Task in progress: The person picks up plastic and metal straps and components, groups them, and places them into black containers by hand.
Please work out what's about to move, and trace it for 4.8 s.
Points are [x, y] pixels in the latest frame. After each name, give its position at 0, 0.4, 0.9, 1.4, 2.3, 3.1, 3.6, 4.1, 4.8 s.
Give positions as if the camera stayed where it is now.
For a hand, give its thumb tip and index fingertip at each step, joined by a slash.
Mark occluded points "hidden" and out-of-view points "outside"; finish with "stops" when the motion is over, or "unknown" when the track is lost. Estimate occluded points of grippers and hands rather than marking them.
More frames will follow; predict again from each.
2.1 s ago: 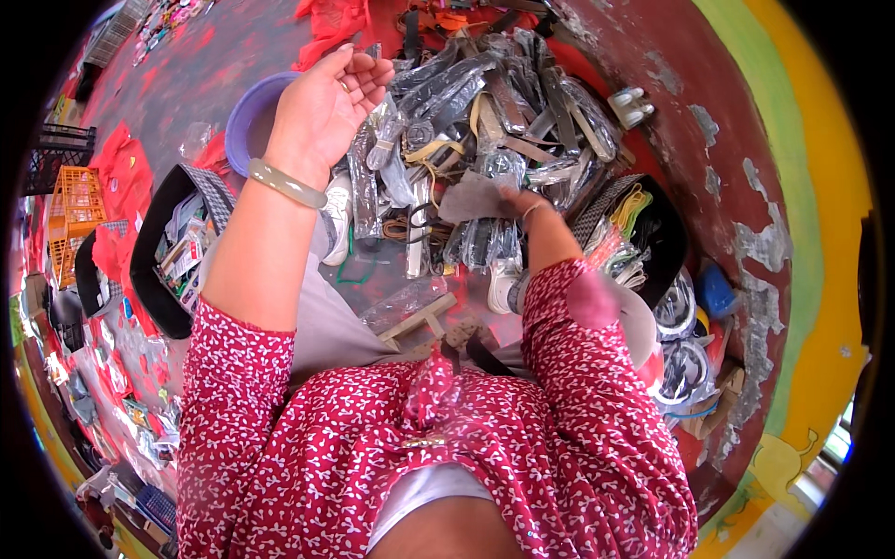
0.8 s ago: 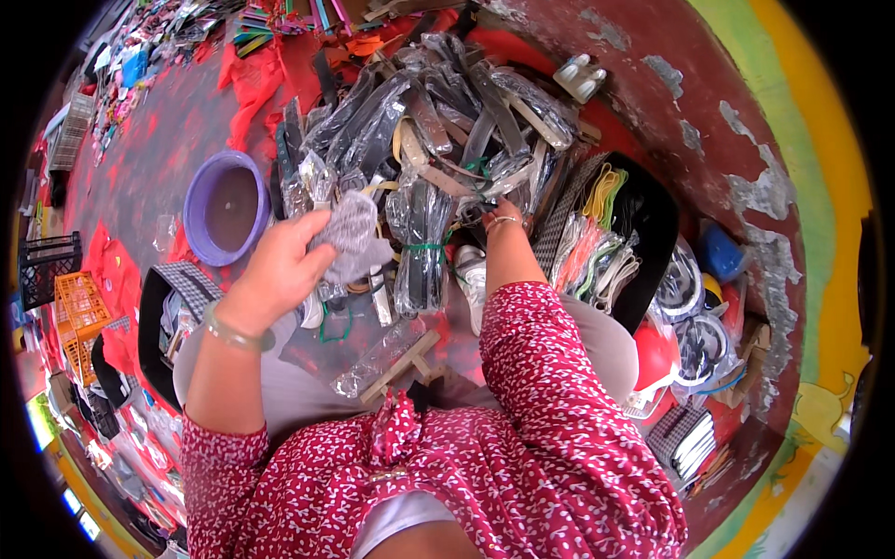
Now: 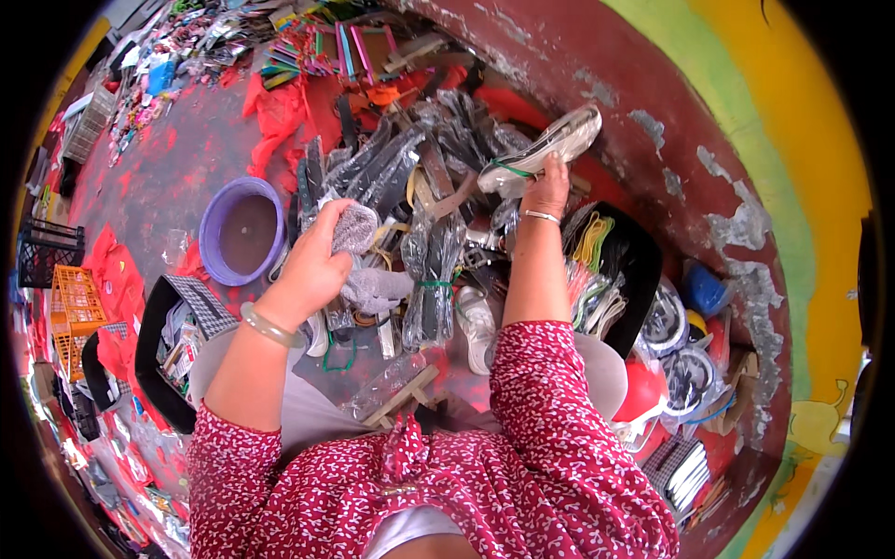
grey cloth: [364, 263] [354, 230] [338, 250] [328, 261] [276, 254] [278, 269] [264, 244] [280, 263] [275, 266]
bundle of white straps in clear plastic: [540, 150] [438, 178] [348, 182] [352, 218] [276, 172] [274, 185] [263, 183] [272, 172] [271, 174]
green tie band: [515, 170] [430, 225] [377, 267] [379, 296] [352, 208] [424, 186] [402, 178] [422, 162] [420, 162]
left hand: [338, 256]/[353, 205] [343, 195]/[363, 191] [342, 191]/[351, 188] [334, 197]/[348, 180] [220, 179]/[238, 157] [225, 205]/[254, 146] [227, 189]/[233, 163] [253, 193]/[254, 163] [257, 203]/[257, 170]
right hand: [552, 153]/[550, 148] [461, 147]/[451, 152] [373, 189]/[383, 184] [364, 171]/[356, 179] [380, 194]/[380, 182] [423, 194]/[405, 161] [395, 194]/[376, 143] [397, 173]/[396, 145] [399, 165]/[392, 145]

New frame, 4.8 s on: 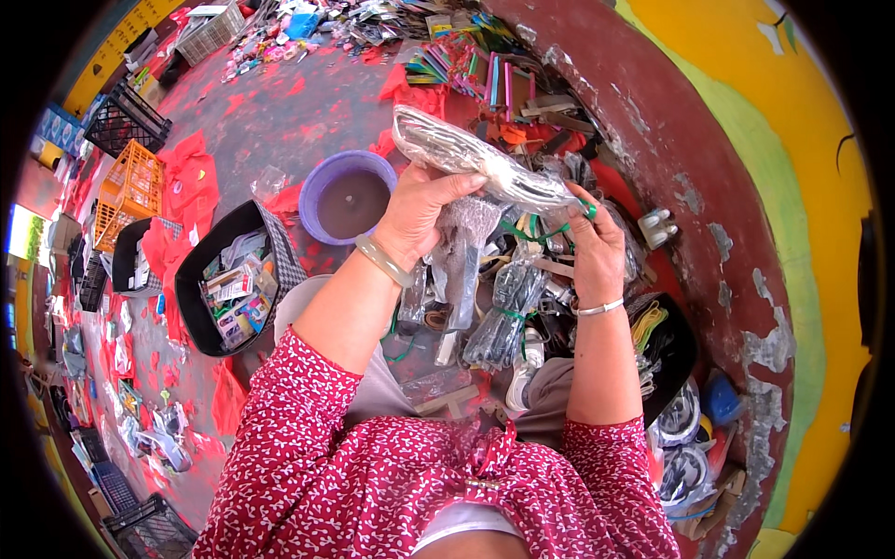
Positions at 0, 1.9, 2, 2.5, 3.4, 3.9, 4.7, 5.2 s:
grey cloth: [466, 235] [468, 240] [475, 245] [476, 237] [477, 232] [446, 238] [376, 202] [494, 273]
bundle of white straps in clear plastic: [482, 164] [491, 182] [492, 183] [489, 183] [486, 187] [467, 191] [439, 209] [469, 255]
left hand: [480, 180]/[481, 155] [482, 191]/[488, 164] [486, 206]/[494, 173] [484, 174]/[496, 171] [475, 184]/[472, 162] [425, 140]/[447, 144] [389, 130]/[409, 128] [447, 163]/[459, 174]
right hand: [574, 206]/[569, 188] [559, 228]/[557, 206] [534, 256]/[536, 226] [568, 228]/[565, 201] [537, 238]/[539, 225] [497, 232]/[500, 222] [473, 287]/[470, 276] [599, 270]/[592, 256]

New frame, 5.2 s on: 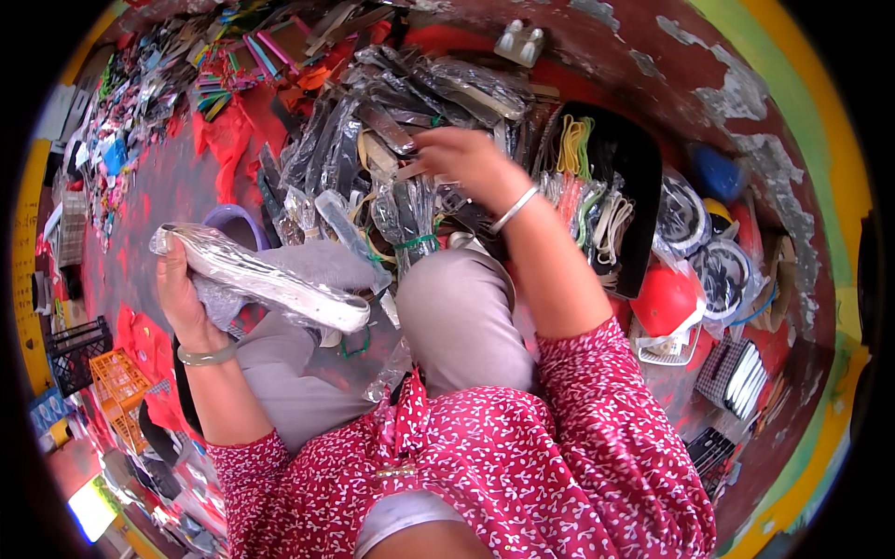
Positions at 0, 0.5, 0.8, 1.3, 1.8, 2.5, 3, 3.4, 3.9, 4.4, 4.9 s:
grey cloth: [301, 266] [273, 267] [281, 279] [288, 293] [288, 301] [300, 300] [317, 281] [328, 252] [338, 228] [334, 230] [329, 247]
bundle of white straps in clear plastic: [262, 277] [294, 238] [317, 252] [321, 260] [321, 269] [334, 276] [352, 255] [355, 229] [367, 201] stops
single pale strap in clear wrapper: hidden [505, 150] [492, 162] [503, 169] [441, 172] stops
left hand: [172, 240]/[192, 232] [259, 232]/[260, 217] [269, 244]/[271, 230] [278, 251]/[279, 239] [283, 261]/[281, 249] [298, 263]/[294, 249] [321, 233]/[319, 226] [324, 205]/[317, 209] [329, 181]/[323, 184] [290, 154]/[300, 173] [257, 184]/[278, 191]
right hand: [425, 153]/[415, 142] [495, 176]/[503, 179] [485, 177]/[491, 175] [507, 173]/[502, 174] [501, 173]/[520, 167] [478, 188]/[484, 194] [582, 284]/[563, 296] [573, 263]/[567, 258] [594, 309]/[583, 311] [647, 371]/[646, 364] [661, 393]/[662, 388]

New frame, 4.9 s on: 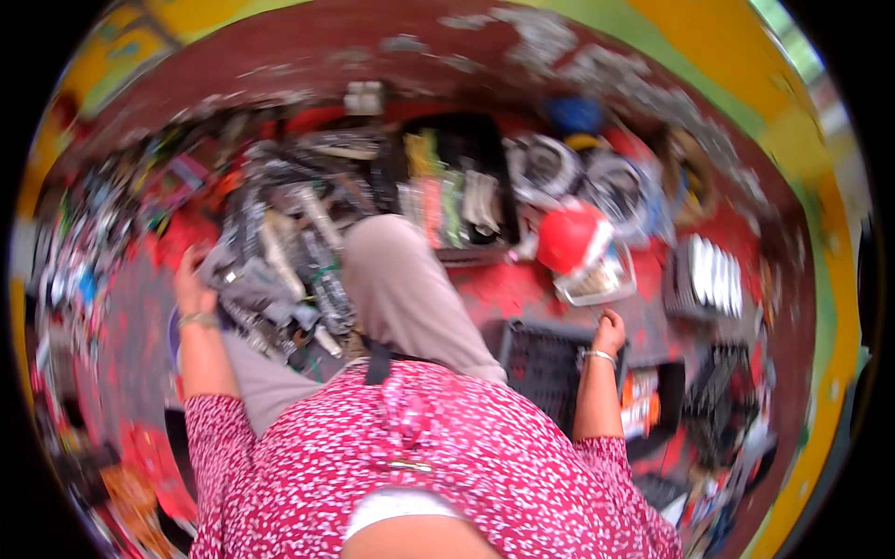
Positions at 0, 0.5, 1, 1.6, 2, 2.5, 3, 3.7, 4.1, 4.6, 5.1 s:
grey cloth: [245, 284] [240, 297] [219, 346] [219, 279] [215, 294] [237, 333] [231, 312] [207, 337] [301, 241] hidden hidden
left hand: [190, 249]/[203, 250] [174, 330]/[188, 326] [177, 369]/[193, 336] [238, 322]/[208, 290] [177, 343]/[212, 290] [195, 324]/[210, 305] [213, 302]/[224, 281] [165, 301]/[176, 319] [318, 197]/[319, 211] [402, 195]/[389, 213] [402, 203]/[403, 207]
right hand: [605, 316]/[604, 311] [283, 323]/[268, 300] [208, 346]/[200, 329] [217, 236]/[215, 248] [214, 300]/[206, 294] [248, 351]/[229, 338] [223, 323]/[205, 307] [528, 200]/[530, 188] [530, 238]/[544, 239] [509, 191]/[524, 193] [519, 174]/[526, 178]

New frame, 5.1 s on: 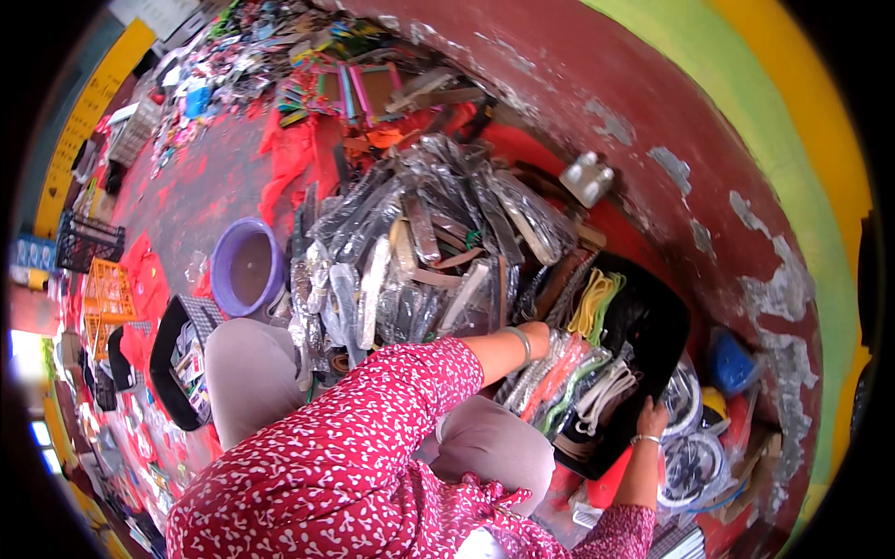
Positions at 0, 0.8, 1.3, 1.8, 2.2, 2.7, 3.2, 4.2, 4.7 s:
grey cloth: hidden hidden [104, 453] [233, 516] [321, 533] [274, 529] [235, 523] hidden hidden
black basket of colourful straps: [594, 361] [480, 167] [104, 378] [210, 485] [248, 478] [259, 457] [236, 472] [238, 480] [238, 480]
bunch of folded beige straps: [606, 394] [582, 214] [82, 381] [220, 465] [252, 452] [269, 431] [250, 462] [255, 459] [257, 458]
left hand: [541, 345]/[538, 343] [327, 189]/[338, 184] [81, 426]/[84, 421] [247, 528]/[249, 526] [294, 519]/[302, 518] [273, 501]/[281, 503] [225, 495]/[228, 496] [258, 471]/[264, 475] [264, 471]/[267, 473]
right hand: [650, 397]/[652, 402] [703, 113]/[727, 103] [69, 270]/[72, 257] [187, 442]/[193, 436] [214, 435]/[217, 431] [194, 405]/[201, 404] [187, 408]/[192, 403] [188, 439]/[188, 435] [190, 437]/[191, 433]

